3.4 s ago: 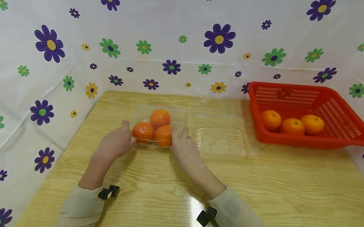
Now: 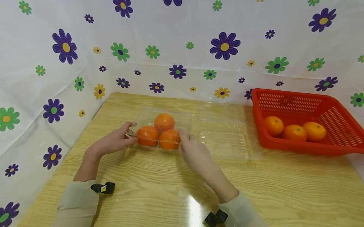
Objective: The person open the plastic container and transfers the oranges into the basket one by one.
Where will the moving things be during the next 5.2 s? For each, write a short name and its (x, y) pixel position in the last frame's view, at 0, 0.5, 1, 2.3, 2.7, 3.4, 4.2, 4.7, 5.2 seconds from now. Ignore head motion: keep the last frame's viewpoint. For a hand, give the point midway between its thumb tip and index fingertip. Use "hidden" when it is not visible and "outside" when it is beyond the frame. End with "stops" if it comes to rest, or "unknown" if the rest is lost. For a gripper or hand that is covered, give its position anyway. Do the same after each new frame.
right hand: (175, 137) (174, 134) (176, 132) (183, 96) (186, 94) (191, 98) (188, 110) (190, 112) (185, 121)

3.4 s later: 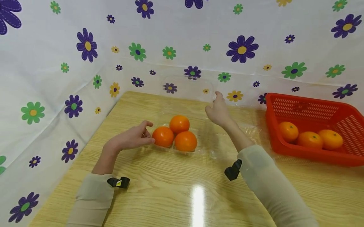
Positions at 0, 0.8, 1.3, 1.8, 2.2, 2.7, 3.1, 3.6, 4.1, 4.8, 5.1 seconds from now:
orange: (186, 142) (186, 142) (186, 142) (186, 142) (186, 142) (186, 141) (186, 142) (184, 141) (185, 140) (188, 137) (194, 131)
left hand: (150, 132) (151, 132) (150, 127) (153, 125) stops
right hand: (205, 100) (201, 111) (203, 114) (198, 122) (187, 131) (180, 139) (175, 138) (172, 137) (173, 136) (175, 133) (182, 126)

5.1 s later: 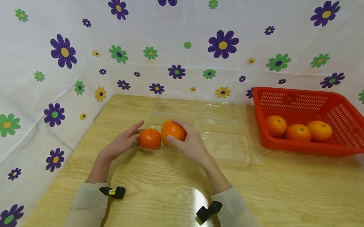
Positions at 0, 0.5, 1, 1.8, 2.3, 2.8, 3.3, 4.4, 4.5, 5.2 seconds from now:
orange: (173, 133) (184, 127) (185, 126) (192, 126) (196, 126) (203, 124) (226, 113) (285, 98) (289, 98) (294, 111)
right hand: (165, 127) (177, 119) (182, 116) (190, 116) (194, 113) (198, 112) (219, 100) (261, 97) (264, 98) (277, 109)

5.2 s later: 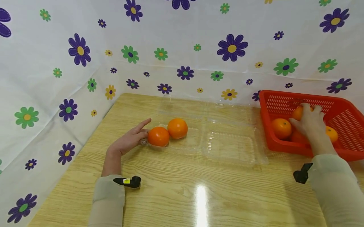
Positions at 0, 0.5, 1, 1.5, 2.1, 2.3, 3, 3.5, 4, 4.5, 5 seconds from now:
orange: (301, 114) (297, 118) (297, 121) stops
right hand: (284, 112) (282, 114) (281, 115) (282, 111) (282, 108) (281, 109) (282, 109) (280, 110) (275, 110) (269, 109) (262, 110)

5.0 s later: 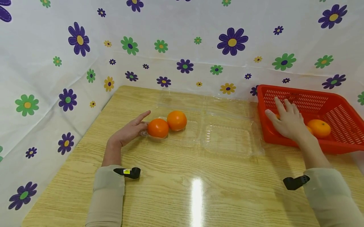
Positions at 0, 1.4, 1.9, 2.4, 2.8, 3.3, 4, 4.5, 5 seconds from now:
right hand: (260, 104) (237, 116) (233, 116) (211, 117) (192, 118) (174, 123) (170, 127) stops

